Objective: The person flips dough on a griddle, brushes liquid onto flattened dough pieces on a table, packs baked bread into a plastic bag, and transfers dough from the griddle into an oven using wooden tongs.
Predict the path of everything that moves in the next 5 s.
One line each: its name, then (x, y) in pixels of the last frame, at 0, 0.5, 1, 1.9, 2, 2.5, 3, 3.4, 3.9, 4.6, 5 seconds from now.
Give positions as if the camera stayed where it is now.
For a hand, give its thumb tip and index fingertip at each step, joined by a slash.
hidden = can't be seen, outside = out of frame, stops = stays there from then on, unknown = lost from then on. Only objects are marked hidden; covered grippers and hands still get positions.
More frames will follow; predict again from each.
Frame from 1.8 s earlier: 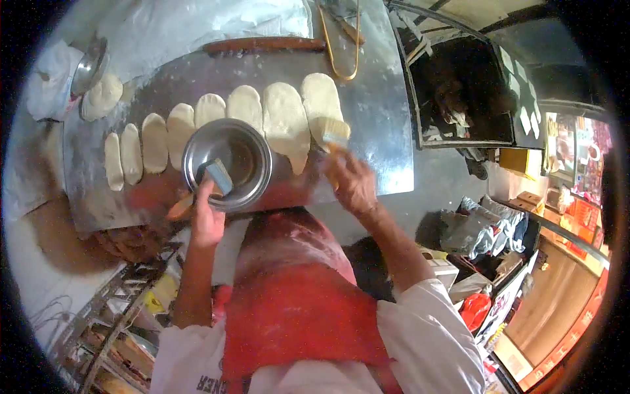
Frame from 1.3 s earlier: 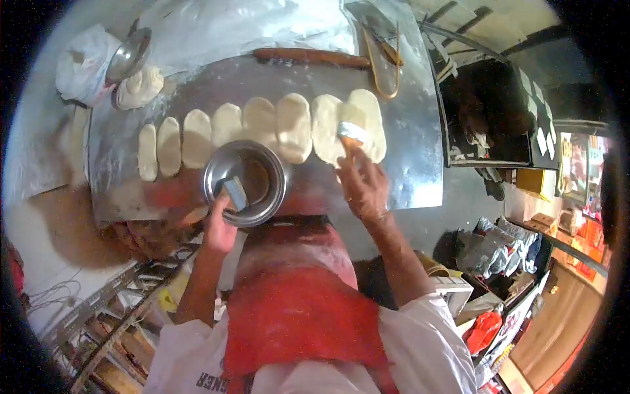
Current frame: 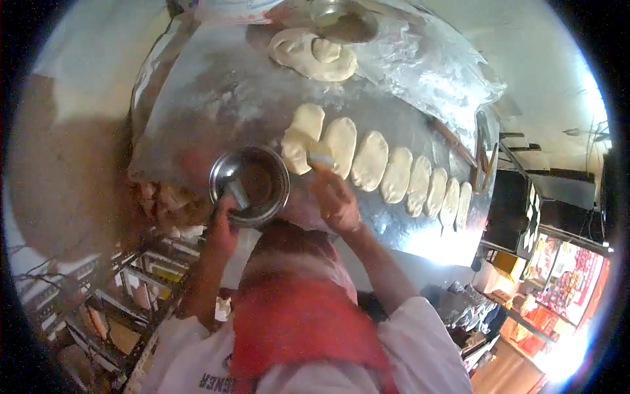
stainless steel bowl: (249, 186) (234, 144) hidden hidden hidden hidden hidden hidden hidden hidden hidden
pastry brush with pale bristles: (320, 160) (266, 165) hidden hidden hidden hidden hidden hidden hidden hidden hidden
clear plastic bag: hidden hidden hidden hidden hidden hidden hidden hidden (464, 383) (468, 375) (498, 355)
left hand: (236, 211)/(231, 194) (229, 174)/(221, 155) (355, 241)/(353, 233) (462, 278)/(459, 275) (471, 275)/(468, 272) (482, 276)/(479, 275) (483, 280)/(480, 277) (489, 292)/(486, 287) (482, 311)/(480, 309) (480, 325)/(478, 322) (498, 344)/(490, 341)
right hand: (319, 195)/(315, 178) (278, 206)/(265, 177) (389, 283)/(382, 285) (429, 323)/(424, 322) (433, 324)/(429, 324) (439, 327)/(435, 327) (462, 337)/(460, 336) (471, 352)/(470, 352) (460, 377)/(459, 378) (469, 368)/(467, 369) (493, 348)/(493, 349)

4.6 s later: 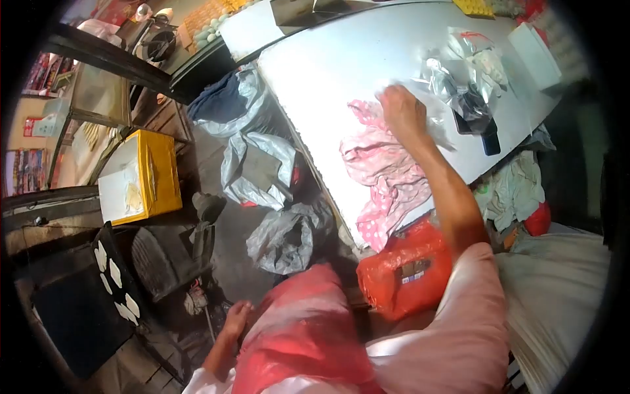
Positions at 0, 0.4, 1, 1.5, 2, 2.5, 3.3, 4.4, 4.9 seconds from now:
clear plastic bag: (418, 101) (194, 223) (108, 278) (93, 262) (71, 210) (72, 226) (89, 264) (93, 253) (89, 252)
left hand: (249, 304)/(252, 307) (196, 264)/(230, 232) (112, 263)/(118, 255) (90, 260)/(77, 254) (90, 213)/(92, 207) (91, 225)/(83, 211) (103, 250)/(107, 245) (106, 241)/(108, 239) (103, 240)/(103, 234)
right hand: (383, 95)/(390, 100) (220, 245)/(221, 242) (123, 247)/(137, 242) (103, 235)/(103, 233) (74, 191)/(79, 176) (82, 210)/(87, 208) (89, 239)/(103, 236) (88, 213)/(98, 215) (97, 231)/(100, 231)

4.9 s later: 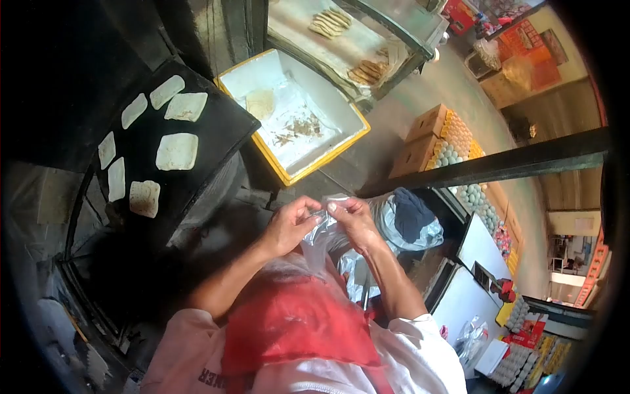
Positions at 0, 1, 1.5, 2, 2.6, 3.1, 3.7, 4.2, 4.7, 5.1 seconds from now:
clear plastic bag: (319, 234) (324, 117) (315, 80) (310, 98) (319, 97) (319, 76) (324, 85) (308, 115) (323, 115) (338, 84)
stack of baked flatbreads: (326, 28) (326, 28) (326, 28) (324, 22) (316, 51) (348, 122) (400, 105) (366, 142) (370, 93) (372, 102)
left hand: (318, 220)/(320, 210) (292, 128)/(291, 117) (308, 99)/(303, 88) (313, 116)/(307, 108) (281, 94)/(289, 99) (338, 88)/(336, 83) (302, 81)/(297, 84) (279, 95)/(284, 89) (290, 94)/(305, 78) (311, 87)/(329, 56)
right hand: (329, 207)/(325, 207) (338, 99)/(339, 104) (320, 32)/(331, 25) (325, 23)/(330, 20) (332, 44)/(323, 46) (358, 119)/(347, 113) (415, 107)/(395, 87) (381, 141)/(361, 129) (389, 91)/(355, 78) (397, 95)/(352, 77)

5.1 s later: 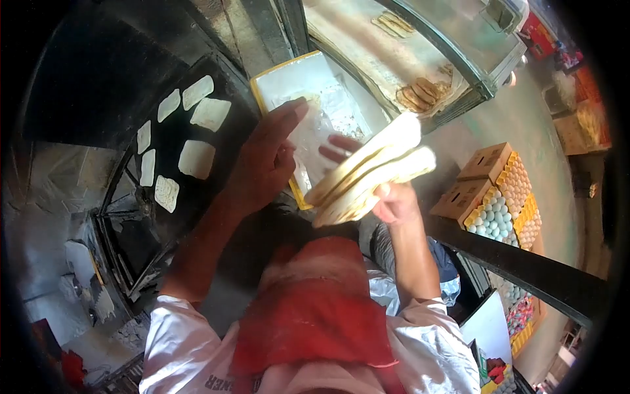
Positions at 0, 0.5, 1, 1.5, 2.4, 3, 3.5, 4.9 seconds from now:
clear plastic bag: (317, 148) (320, 173) (316, 161) outside (488, 6) (486, 11) (418, 32) (544, 43)
stack of baked flatbreads: (370, 170) (399, 161) (333, 144) outside (482, 12) (470, 9) (414, 58) (537, 48)
left hand: (283, 148)/(304, 108) (283, 178)/(310, 128) (283, 172)/(298, 101) outside outside outside outside (471, 30)/(475, 21)
right hand: (385, 187)/(345, 134) (406, 171)/(374, 133) (342, 156)/(357, 134) (467, 3)/outside (527, 4)/(517, 9) unknown

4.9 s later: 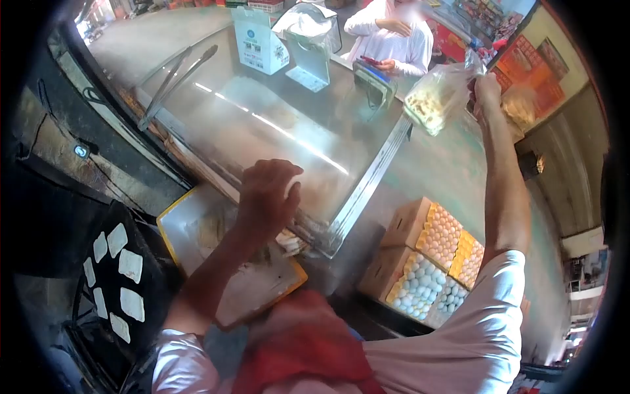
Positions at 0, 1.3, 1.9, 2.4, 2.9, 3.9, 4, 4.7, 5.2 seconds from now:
clear plastic bag: (438, 97) (439, 93) (429, 95) (406, 88) hidden hidden hidden hidden hidden
left hand: (293, 185)/(296, 169) (308, 181)/(304, 159) (309, 180)/(302, 155) (306, 181)/(300, 156) (291, 218)/(283, 195) (179, 371)/(179, 370) (177, 376)/(178, 378) outside (98, 387)/(94, 386)
right hand: (476, 76)/(471, 75) (456, 74)/(456, 74) (448, 73)/(448, 76) (413, 62)/(414, 61) (422, 139)/(431, 135) (279, 389)/(283, 391) (275, 389)/(277, 391) outside outside

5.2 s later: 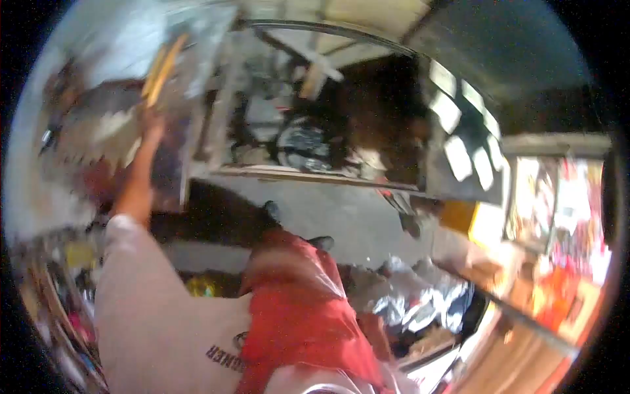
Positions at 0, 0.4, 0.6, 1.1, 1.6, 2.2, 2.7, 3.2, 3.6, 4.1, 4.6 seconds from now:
wooden tongs: (163, 69) (165, 75) (229, 78) (474, 311) (510, 358) outside outside outside (511, 294) (437, 271) (485, 222)
left hand: (160, 112)/(149, 104) (167, 105)/(164, 103) (220, 129)/(223, 127) (397, 297)/(400, 292) (484, 297)/(490, 286) unknown
right hand: (361, 317)/(361, 316) (363, 286)/(364, 283) (348, 276)/(350, 267) (419, 287)/(417, 285) (470, 326)/(476, 320) unknown

